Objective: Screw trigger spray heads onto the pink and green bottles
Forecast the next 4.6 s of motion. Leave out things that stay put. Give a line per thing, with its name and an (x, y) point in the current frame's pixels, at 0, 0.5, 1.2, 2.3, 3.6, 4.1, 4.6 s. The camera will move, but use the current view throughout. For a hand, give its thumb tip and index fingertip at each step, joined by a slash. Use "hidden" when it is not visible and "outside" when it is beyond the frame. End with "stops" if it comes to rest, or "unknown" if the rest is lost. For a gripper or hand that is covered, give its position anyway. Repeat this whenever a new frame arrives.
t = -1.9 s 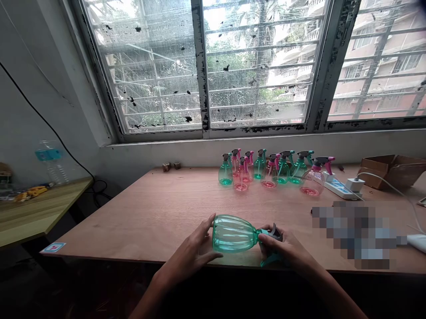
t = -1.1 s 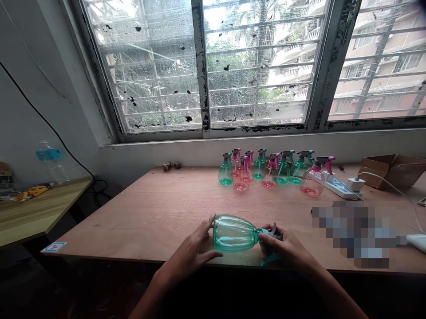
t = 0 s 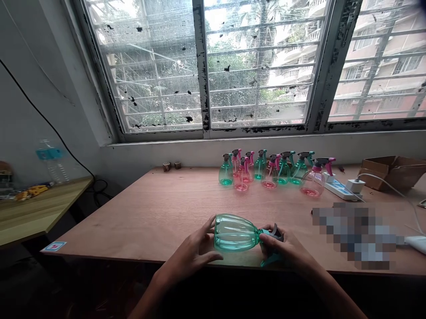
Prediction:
green spray bottle with trigger head: (240, 233) (240, 234) (240, 234) (240, 237) (238, 234) (270, 175) hidden
left hand: (220, 256)/(215, 214) (219, 257)/(214, 213) (218, 252)/(218, 217) (219, 258)/(218, 216) (223, 269)/(218, 217) (223, 262)/(227, 229) (223, 263)/(229, 237)
right hand: (260, 235)/(259, 237) (260, 236)/(259, 238) (259, 236)/(263, 240) (258, 236)/(260, 237) (271, 226)/(266, 227) (273, 159)/(275, 160) unknown

